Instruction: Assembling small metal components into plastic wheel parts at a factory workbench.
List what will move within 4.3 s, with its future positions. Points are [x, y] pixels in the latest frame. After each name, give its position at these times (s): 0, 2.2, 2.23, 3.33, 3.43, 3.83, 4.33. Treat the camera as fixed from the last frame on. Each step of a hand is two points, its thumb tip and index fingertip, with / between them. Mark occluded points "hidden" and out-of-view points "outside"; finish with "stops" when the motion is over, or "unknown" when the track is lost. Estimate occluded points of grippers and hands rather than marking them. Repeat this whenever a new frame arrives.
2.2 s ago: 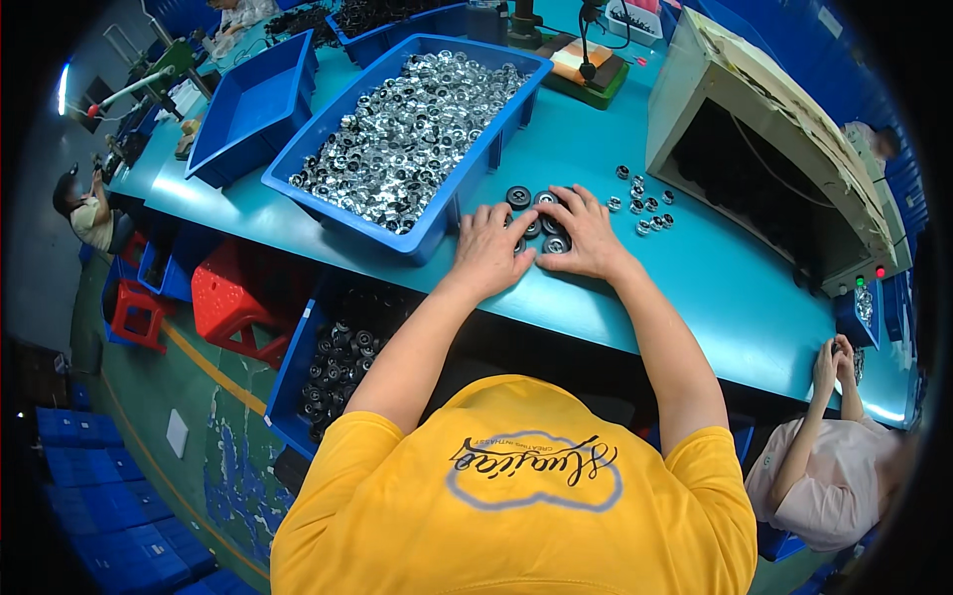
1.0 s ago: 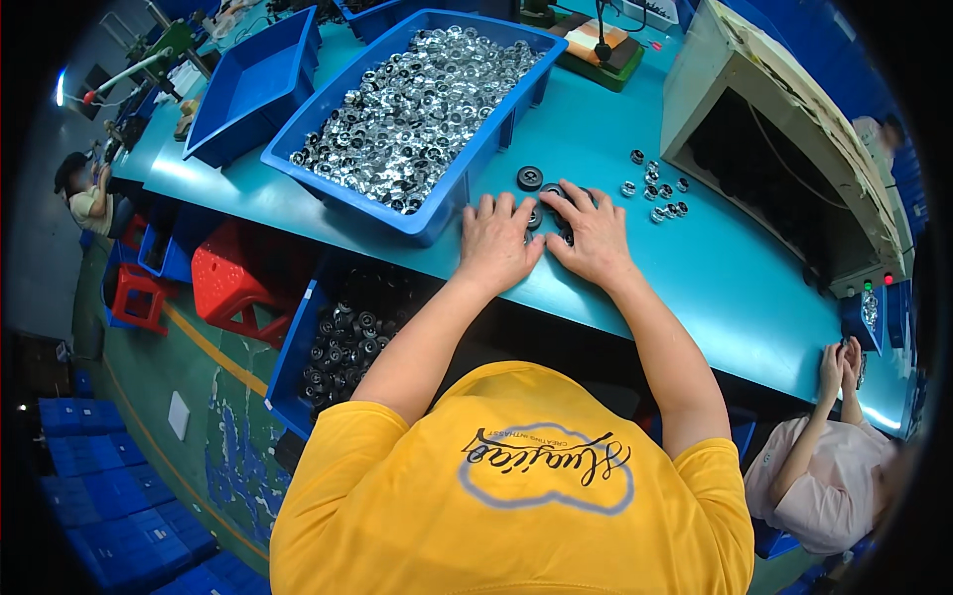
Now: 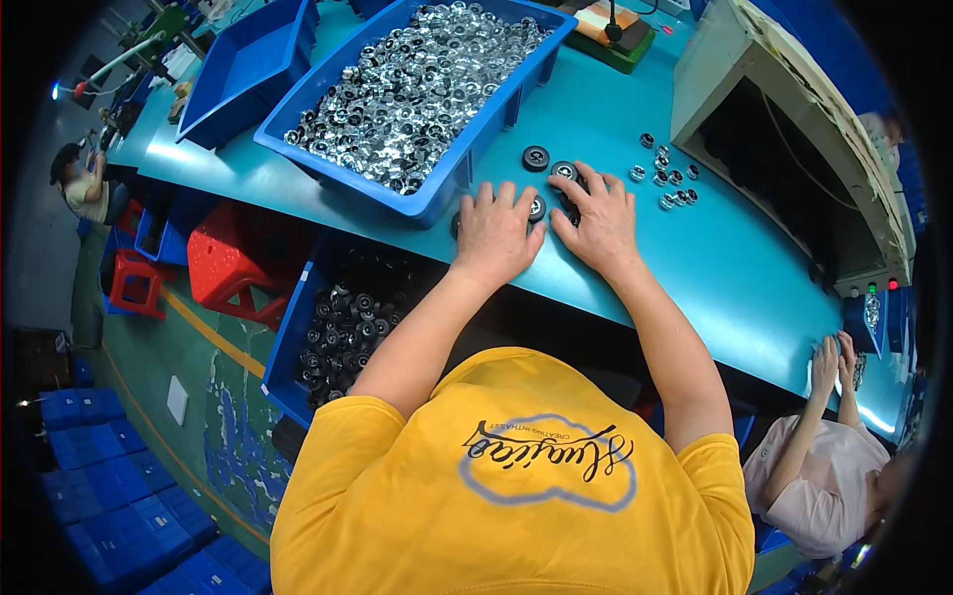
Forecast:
black wheel with metal hub: [563, 174] [547, 172] [547, 172] [547, 172] [547, 172] [547, 172] [514, 185]
handful of black wheels: [570, 208] [591, 225] [590, 228] hidden hidden hidden hidden
left hand: [540, 229]/[531, 194] [541, 248]/[543, 220] [541, 248]/[545, 218] [368, 343]/[363, 328] [378, 330]/[377, 314] [452, 327]/[462, 315] [478, 250]/[477, 220]
right hand: [560, 215]/[556, 180] [584, 237]/[590, 207] [584, 236]/[590, 207] [466, 314]/[452, 302] [503, 316]/[489, 304] [570, 247]/[561, 229] [490, 216]/[490, 195]

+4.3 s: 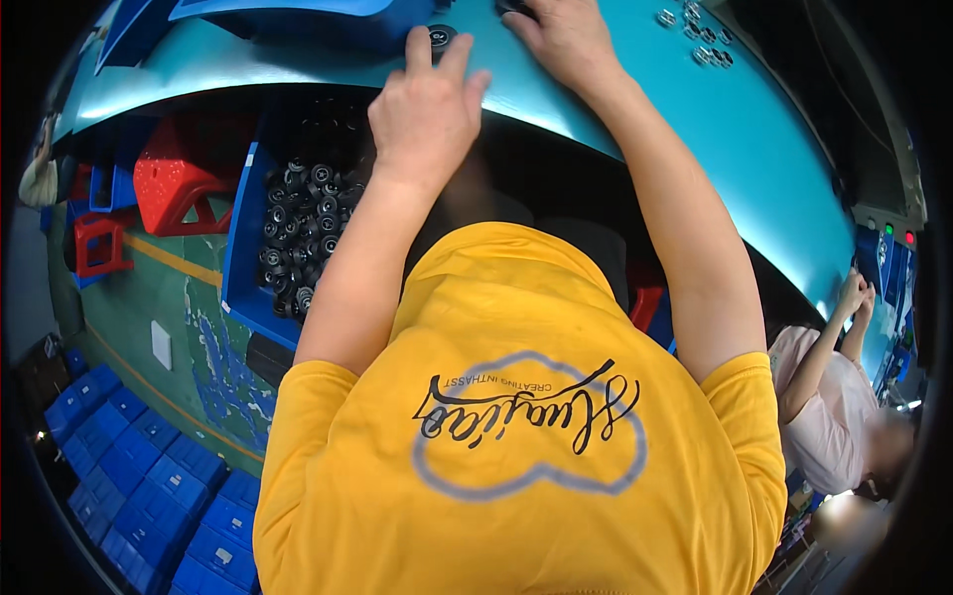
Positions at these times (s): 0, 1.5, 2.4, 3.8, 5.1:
left hand: [467, 80]/[465, 41] [598, 83]/[605, 78] [593, 82]/[600, 79] [562, 248]/[572, 233] [489, 310]/[489, 306]
right hand: [482, 43]/[481, 20] [621, 219]/[613, 206] [601, 229]/[594, 217] [593, 266]/[585, 263] [520, 302]/[517, 295]

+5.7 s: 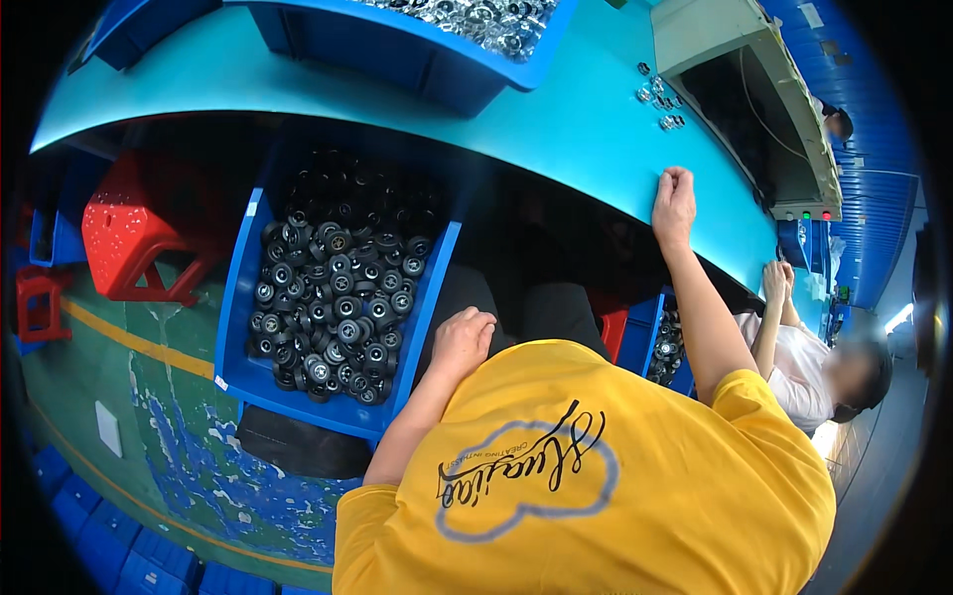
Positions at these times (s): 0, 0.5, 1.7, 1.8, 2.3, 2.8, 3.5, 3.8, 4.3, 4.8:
right hand: [666, 174]/[669, 173] [662, 175]/[660, 171] [659, 176]/[654, 169] [659, 175]/[654, 168] [651, 176]/[646, 171] [637, 182]/[632, 180] [635, 181]/[629, 179] [652, 169]/[648, 162] [637, 178]/[631, 175] [636, 180]/[629, 179]

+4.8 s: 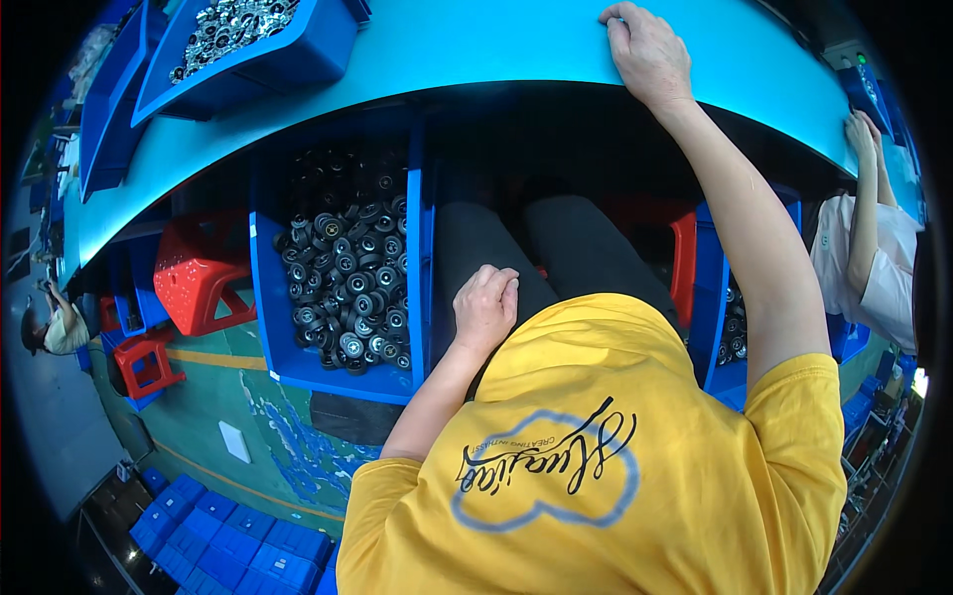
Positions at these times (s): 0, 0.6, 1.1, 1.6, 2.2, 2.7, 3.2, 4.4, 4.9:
left hand: [510, 282]/[513, 279] [510, 281]/[512, 279] [515, 279]/[518, 277] [514, 279]/[516, 276] [517, 279]/[519, 275] [513, 281]/[516, 278] [513, 280]/[514, 277] [523, 265]/[525, 260] [526, 261]/[527, 257]
right hand: [591, 43]/[588, 46] [587, 42]/[585, 45] [586, 42]/[585, 45] [586, 41]/[585, 45] [583, 39]/[582, 42] [580, 38]/[580, 41] [584, 37]/[583, 40] [630, 224]/[628, 215] [660, 102]/[654, 90]

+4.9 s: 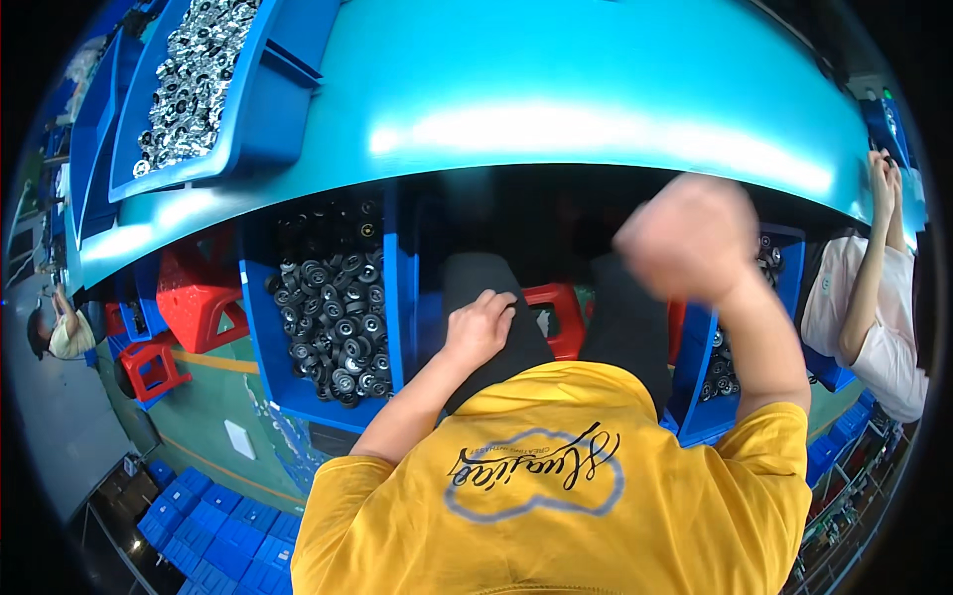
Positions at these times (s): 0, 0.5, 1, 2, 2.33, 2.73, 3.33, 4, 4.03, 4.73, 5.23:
black rubber tire: hidden hidden hidden hidden hidden hidden outside [707, 31] stops
black rubber tire: hidden hidden hidden hidden hidden hidden hidden hidden hidden outside [711, 23]
left hand: [506, 310]/[508, 305] [494, 295]/[496, 292] [494, 218]/[491, 204] [499, 240]/[495, 229] [498, 202]/[495, 195] [555, 247]/[563, 238] [653, 115]/[673, 115] [651, 63]/[680, 43] [654, 63]/[684, 43] [635, 58]/[642, 39] [636, 49]/[640, 29]
right hand: [644, 169]/[638, 158] [524, 339]/[527, 338] [532, 315]/[535, 316] [531, 319]/[534, 317] [543, 293]/[545, 290] [717, 34]/[714, 21] outside outside outside outside [700, 44]/[704, 34]

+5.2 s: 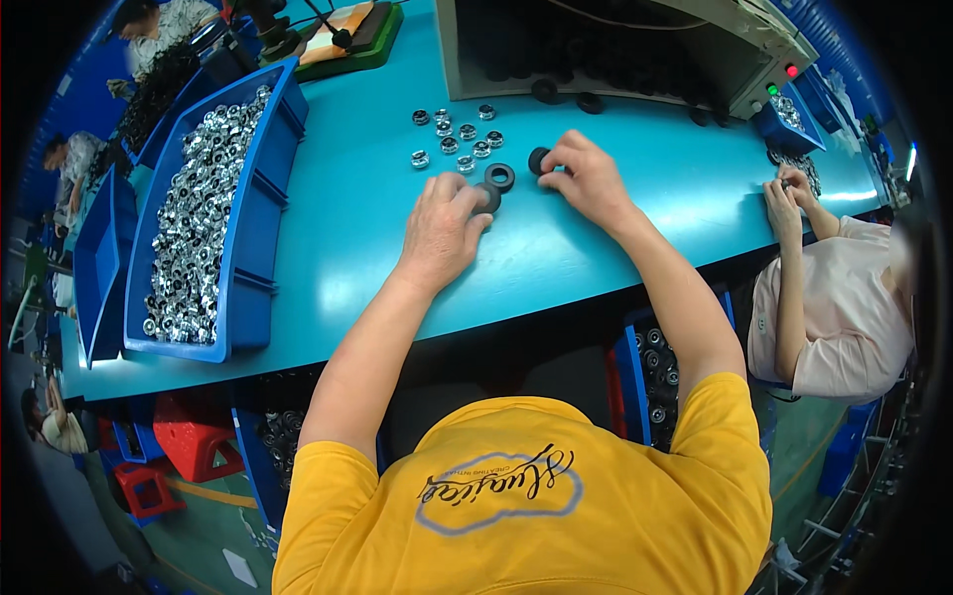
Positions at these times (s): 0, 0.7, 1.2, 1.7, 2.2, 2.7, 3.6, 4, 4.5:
black rubber tire: [485, 198] [436, 172] [446, 176] [466, 179] [447, 175] [451, 174] [435, 176] [439, 171] [442, 172]
black rubber tire: [541, 161] [545, 142] [548, 128] stops
small chrome wheel hub: [494, 138] [494, 138] [494, 138] [494, 138] [494, 138] [494, 138] [484, 148] [454, 173] [453, 173]
left hand: [481, 216]/[479, 199] [419, 169]/[436, 177] [429, 170]/[443, 185] [476, 200]/[469, 192] [464, 194]/[453, 193] [440, 175]/[447, 184] [421, 171]/[437, 179] [437, 172]/[449, 172] [441, 176]/[449, 175]
right hand: [541, 181]/[543, 169] [493, 197]/[485, 174] [455, 177]/[453, 160] [473, 175]/[464, 169] [457, 176]/[453, 177] [452, 189]/[459, 188] [479, 164]/[483, 141] [459, 184]/[456, 163] [456, 187]/[455, 164]

